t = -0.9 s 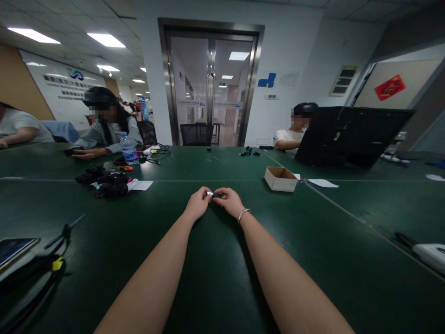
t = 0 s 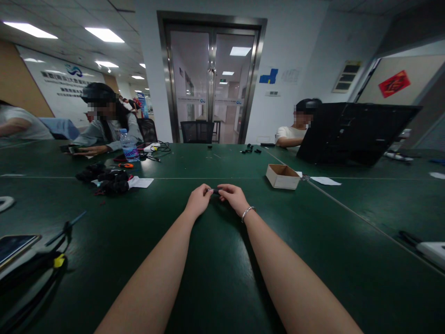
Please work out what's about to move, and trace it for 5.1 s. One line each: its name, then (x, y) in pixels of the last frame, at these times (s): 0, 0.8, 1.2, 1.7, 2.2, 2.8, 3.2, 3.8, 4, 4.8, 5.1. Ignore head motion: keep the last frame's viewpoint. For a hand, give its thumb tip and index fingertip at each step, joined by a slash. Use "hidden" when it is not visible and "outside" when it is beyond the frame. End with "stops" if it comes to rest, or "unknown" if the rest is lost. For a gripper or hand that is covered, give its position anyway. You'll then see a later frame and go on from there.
left hand: (211, 191)/(212, 192) (210, 188)/(210, 197) (208, 184)/(207, 198) (206, 183)/(205, 197) (211, 190)/(212, 190) (210, 189)/(211, 185) (212, 192)/(210, 182) (208, 187)/(212, 185) stops

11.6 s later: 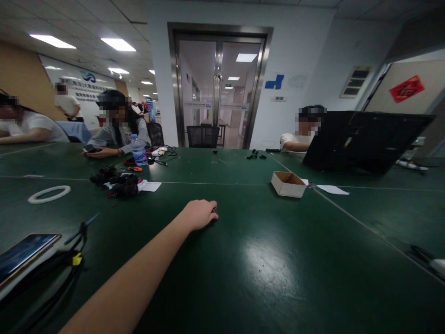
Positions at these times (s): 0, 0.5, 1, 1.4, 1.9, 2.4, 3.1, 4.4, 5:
small black plastic part: hidden (218, 203) (227, 199) (223, 200) (228, 199) (223, 197) stops
left hand: (218, 216)/(214, 213) (218, 199)/(217, 202) (223, 200)/(224, 195) (223, 200)/(224, 195) (219, 195)/(218, 196) (220, 195)/(218, 196) (218, 195)/(217, 196) (221, 199)/(217, 201) (218, 194)/(215, 200)

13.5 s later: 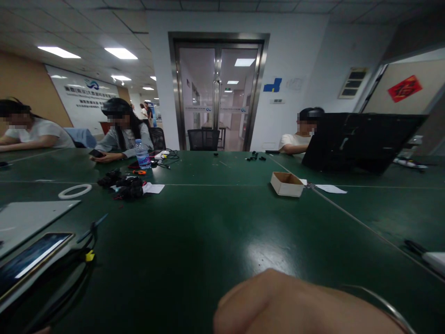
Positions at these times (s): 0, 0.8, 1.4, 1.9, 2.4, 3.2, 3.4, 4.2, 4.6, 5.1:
small black plastic part: hidden hidden hidden (254, 213) (226, 202) (224, 200) (224, 202) (223, 198) stops

